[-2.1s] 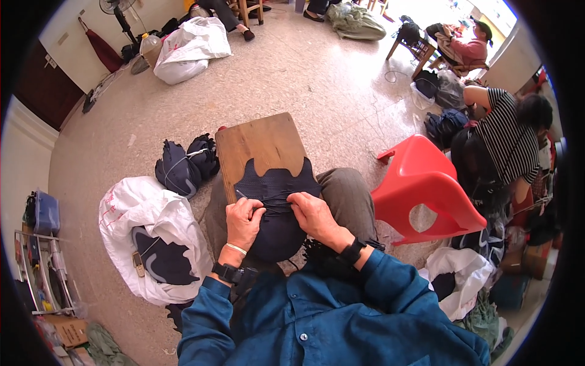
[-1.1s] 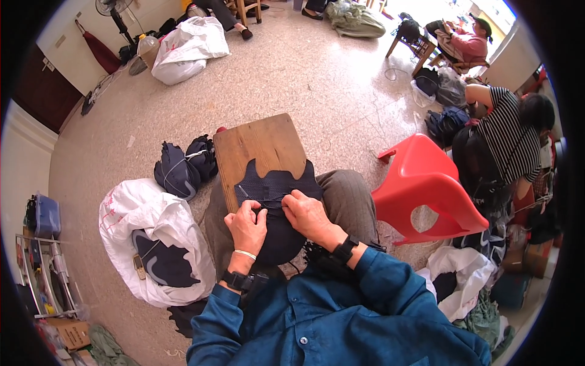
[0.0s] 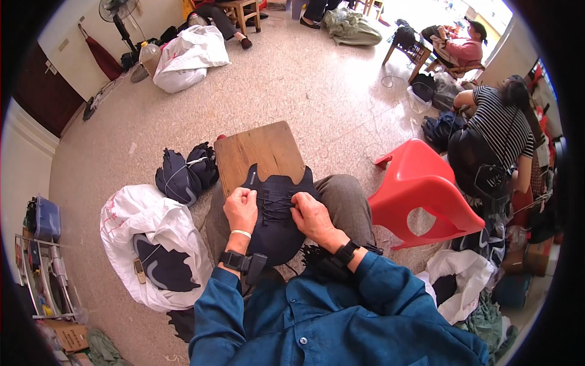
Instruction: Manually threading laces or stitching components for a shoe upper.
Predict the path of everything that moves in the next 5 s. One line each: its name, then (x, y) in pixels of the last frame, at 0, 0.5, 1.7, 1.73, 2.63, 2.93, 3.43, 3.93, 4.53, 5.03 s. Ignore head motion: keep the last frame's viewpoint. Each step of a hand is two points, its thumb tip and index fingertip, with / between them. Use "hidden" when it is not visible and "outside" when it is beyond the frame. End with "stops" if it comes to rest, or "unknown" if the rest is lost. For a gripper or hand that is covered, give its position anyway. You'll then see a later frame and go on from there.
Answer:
navy knit shoe upper: (276, 216) (275, 215) (266, 223) (265, 223) (266, 224) (269, 223) (271, 224) (269, 228) (273, 230) (276, 229)
black shoelace: (275, 206) (275, 205) (264, 211) (263, 212) (260, 212) (265, 211) (265, 211) (263, 217) (268, 219) (270, 219)
left hand: (254, 190)/(250, 196) (253, 184)/(253, 190) (244, 207)/(244, 207) (244, 207)/(243, 208) (249, 205)/(249, 206) (250, 206)/(247, 206) (253, 206)/(249, 205) (255, 208)/(250, 209) (258, 213)/(254, 215) (261, 211)/(259, 212)
right hand: (293, 209)/(295, 201) (294, 208)/(296, 202) (280, 207)/(275, 200) (280, 207)/(275, 200) (276, 212)/(263, 201) (279, 208)/(271, 195) (278, 205)/(274, 197) (272, 208)/(272, 204) (277, 212)/(277, 209) (276, 211)/(276, 207)

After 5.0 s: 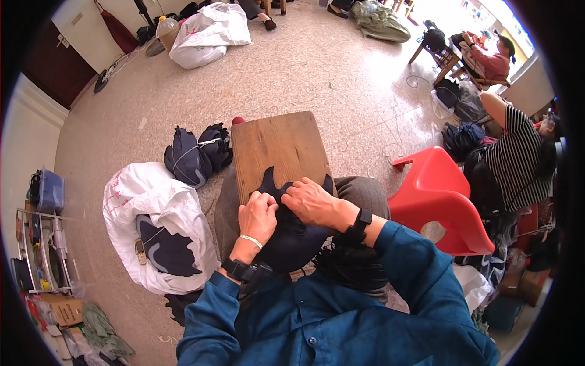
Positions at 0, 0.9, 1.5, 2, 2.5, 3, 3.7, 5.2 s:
black shoelace: (284, 215) (292, 210) (301, 210) (301, 210) (295, 212) stops
left hand: (275, 205)/(273, 206) (274, 202)/(273, 204) (297, 203)/(302, 197) (299, 204)/(301, 201) (289, 199)/(287, 198) (284, 207)/(283, 208) stops
right hand: (292, 208)/(292, 203) (316, 201)/(319, 201) (303, 210)/(308, 205) (312, 206)/(314, 201) (313, 219)/(313, 205) (310, 220)/(308, 203) (305, 222)/(303, 201) (305, 224)/(305, 203)

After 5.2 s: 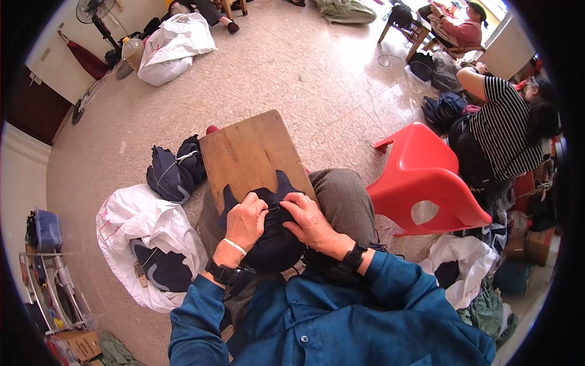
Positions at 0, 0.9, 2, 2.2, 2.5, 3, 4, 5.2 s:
black shoelace: (274, 217) (270, 216) (275, 225) (276, 225) (275, 223) (281, 221) (276, 218) (265, 226)
left hand: (266, 210)/(264, 210) (260, 217)/(258, 207) (264, 215)/(264, 211) (265, 212)/(264, 210) (264, 211)/(261, 211) (275, 223)/(274, 221) (267, 216)/(263, 217) (261, 248)/(269, 244)
right hand: (287, 225)/(283, 204) (282, 212)/(284, 207) (315, 210)/(321, 212) (295, 220)/(298, 219) (292, 212)/(297, 214) (290, 213)/(294, 214) (290, 213)/(294, 214) (278, 262)/(282, 258)

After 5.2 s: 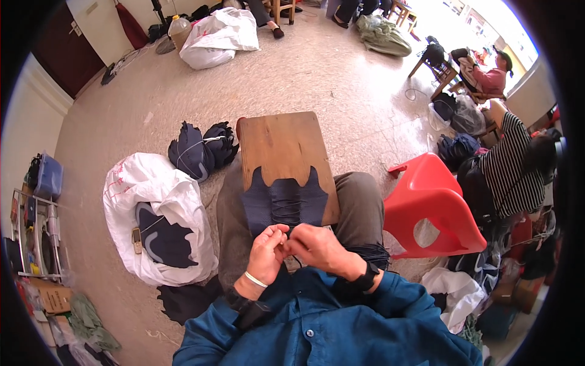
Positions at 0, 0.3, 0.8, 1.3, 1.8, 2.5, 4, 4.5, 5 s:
navy knit shoe upper: (285, 207) (287, 213) (287, 215) (288, 217) (287, 217) (282, 216) (298, 254) (300, 255) (291, 233)
black shoelace: (286, 209) (285, 209) (288, 202) (292, 202) (294, 206) (300, 257) (300, 257) (300, 257) (301, 235)
left hand: (278, 229)/(286, 227) (272, 198)/(275, 202) (282, 201)/(277, 199) (284, 203)/(280, 200) (279, 202)/(275, 199) (270, 205)/(260, 200) (263, 258)/(267, 234) (266, 260)/(274, 242) (272, 244)/(275, 226)
right hand: (292, 243)/(297, 241) (308, 204)/(307, 199) (305, 201)/(307, 199) (306, 202)/(307, 201) (302, 200)/(304, 199) (304, 205)/(306, 193) (332, 259)/(310, 235) (333, 249)/(318, 230) (332, 236)/(333, 230)

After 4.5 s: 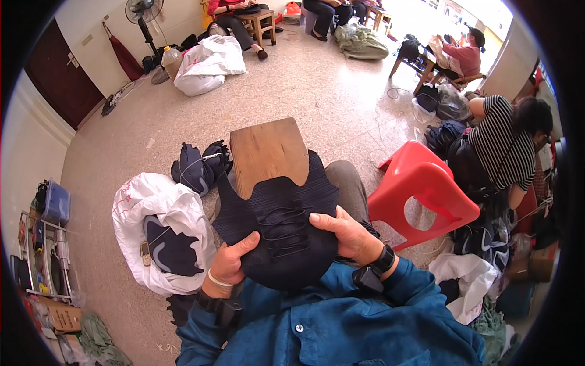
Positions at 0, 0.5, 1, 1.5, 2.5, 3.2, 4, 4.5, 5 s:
navy knit shoe upper: (283, 229) (275, 213) (267, 203) (272, 204) (263, 198) (265, 198) (268, 192) (269, 193) (281, 212)
black shoelace: (284, 231) (281, 209) (275, 199) (281, 197) (274, 197) (272, 206) (277, 189) stops
left hand: (253, 234)/(261, 221) (258, 221)/(261, 208) (273, 227)/(273, 216) (266, 224)/(267, 213) (264, 214)/(262, 205) (259, 210)/(258, 202) (265, 208)/(268, 204) (257, 207)/(259, 204) (254, 209)/(254, 195)
right hand: (309, 217)/(296, 205) (308, 207)/(307, 201) (278, 207)/(276, 209) (296, 189)/(295, 190) (272, 209)/(273, 212) (275, 214)/(271, 215) (273, 215)/(275, 211) (273, 221)/(274, 215) (311, 192)/(297, 185)

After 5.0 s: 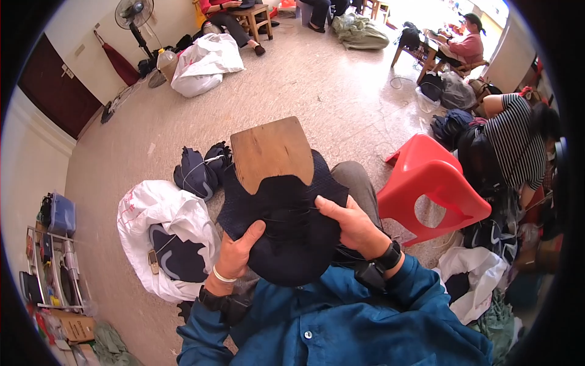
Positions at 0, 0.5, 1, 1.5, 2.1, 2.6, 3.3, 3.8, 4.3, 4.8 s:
navy knit shoe upper: (287, 224) (298, 225) (292, 230) (290, 215) (292, 221) (289, 212) (284, 202) (281, 204) (286, 207) (287, 209)
black shoelace: (289, 224) (289, 224) (289, 224) (289, 224) (289, 224) (289, 224) (289, 224) (289, 224) (277, 175) (272, 175)
left hand: (259, 223)/(258, 207) (267, 219)/(273, 205) (270, 235)/(274, 212) (269, 224)/(269, 205) (272, 226)/(278, 212) (276, 225)/(273, 207) (274, 206)/(273, 201) (263, 197)/(260, 196) (279, 189)/(278, 189) (282, 189)/(281, 190)
right hand: (318, 203)/(303, 195) (324, 199)/(307, 196) (320, 198)/(302, 197) (312, 212)/(303, 203) (311, 204)/(299, 202) (314, 212)/(303, 209) (316, 210)/(314, 199) (304, 205)/(299, 199) (297, 188)/(295, 184) (295, 188)/(297, 185)

